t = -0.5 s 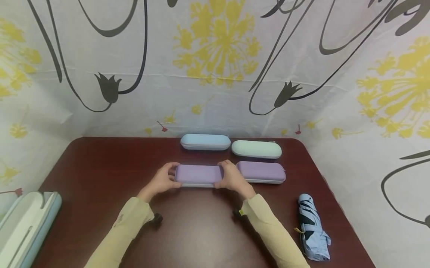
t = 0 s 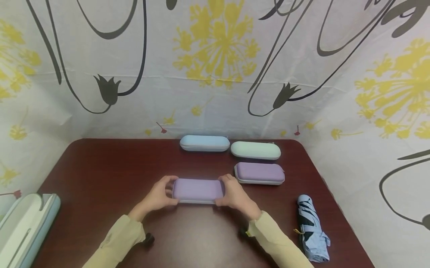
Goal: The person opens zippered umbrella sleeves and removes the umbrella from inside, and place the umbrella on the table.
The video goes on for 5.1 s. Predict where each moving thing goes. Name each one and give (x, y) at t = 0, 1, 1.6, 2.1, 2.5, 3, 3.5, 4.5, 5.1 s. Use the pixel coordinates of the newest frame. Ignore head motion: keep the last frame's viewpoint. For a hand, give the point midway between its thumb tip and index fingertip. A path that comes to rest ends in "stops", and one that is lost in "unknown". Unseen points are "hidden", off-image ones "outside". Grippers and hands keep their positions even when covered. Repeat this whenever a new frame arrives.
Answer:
purple zippered umbrella case: (198, 191) (199, 204) (199, 204) (200, 204) (200, 204) (199, 205) (199, 204) (197, 202) (197, 201)
left hand: (182, 190) (182, 203) (182, 203) (183, 203) (184, 202) (184, 203) (184, 204) (182, 207) (183, 209)
right hand: (221, 190) (230, 193) (226, 193) (225, 191) (226, 190) (227, 191) (233, 195) (232, 206) (224, 207)

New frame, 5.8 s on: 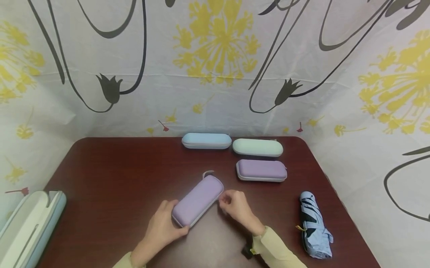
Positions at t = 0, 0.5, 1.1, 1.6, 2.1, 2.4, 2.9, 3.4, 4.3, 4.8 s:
left hand: (186, 214) (194, 218) (200, 215) (197, 176) (203, 180) (203, 181) (197, 183) (189, 184) (188, 188) (188, 191)
right hand: (224, 202) (216, 212) (216, 215) (217, 214) (217, 213) (217, 213) (220, 211) (225, 214) (230, 218) (229, 220)

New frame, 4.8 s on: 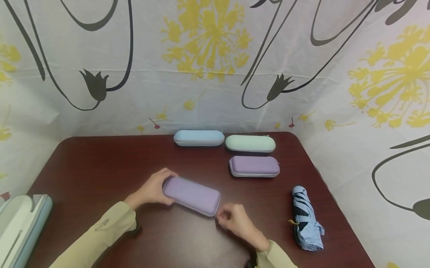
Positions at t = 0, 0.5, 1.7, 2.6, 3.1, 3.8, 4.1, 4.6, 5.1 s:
left hand: (181, 189) (178, 192) (179, 199) (179, 200) (177, 199) (179, 182) (186, 176) (194, 173) (198, 178)
right hand: (223, 218) (228, 209) (210, 213) (198, 214) (218, 189) (220, 206) (216, 215) (209, 220) (217, 207)

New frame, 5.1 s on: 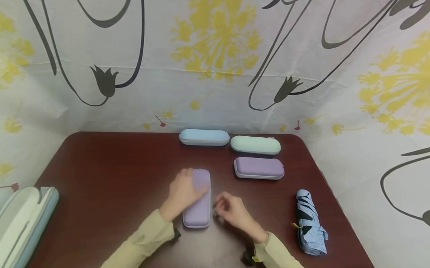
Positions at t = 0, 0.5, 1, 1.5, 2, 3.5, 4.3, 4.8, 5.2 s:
purple zippered umbrella case: (197, 199) (197, 199) (193, 197) (189, 197) (189, 196) (106, 205) (83, 209) (76, 212) (74, 211)
folded purple umbrella: hidden hidden (200, 198) (198, 199) (199, 197) (274, 213) (292, 220) (295, 221) (295, 221)
left hand: (203, 177) (204, 187) (191, 184) (187, 185) (186, 187) (102, 194) (86, 202) (78, 204) (75, 201)
right hand: (220, 207) (218, 203) (207, 192) (199, 192) (199, 189) (278, 204) (297, 210) stops

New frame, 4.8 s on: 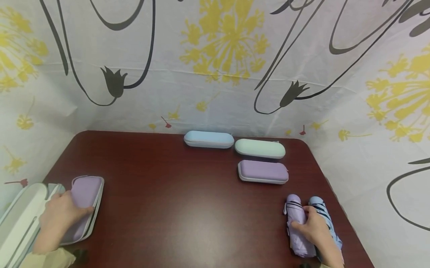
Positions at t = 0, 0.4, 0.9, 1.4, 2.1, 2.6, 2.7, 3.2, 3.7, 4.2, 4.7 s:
light blue zippered umbrella case: (209, 139) (209, 139) (209, 139) (209, 139) (209, 139) (209, 139) (208, 139) (208, 139) (206, 143) (200, 150) (199, 163)
left hand: (85, 202) (82, 198) (102, 185) (153, 164) (184, 141) (188, 137) (188, 136) (190, 137) (188, 138) (182, 146) (179, 160)
right hand: (303, 216) (303, 215) (293, 200) (263, 181) (236, 145) (233, 137) (232, 136) (230, 143) (227, 147) (223, 152) (224, 163)

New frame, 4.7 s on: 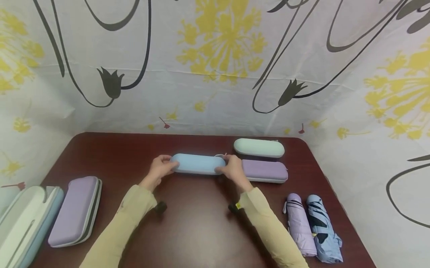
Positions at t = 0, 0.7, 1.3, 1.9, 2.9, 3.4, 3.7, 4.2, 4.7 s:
light blue zippered umbrella case: (198, 164) (198, 190) (198, 195) (199, 199) (199, 198) (199, 198) (199, 197) (198, 194) (197, 194)
left hand: (178, 161) (176, 189) (180, 193) (182, 199) stops
right hand: (223, 163) (227, 187) (229, 187) (222, 184) (229, 184) (237, 191) (239, 196) (235, 199) (228, 199)

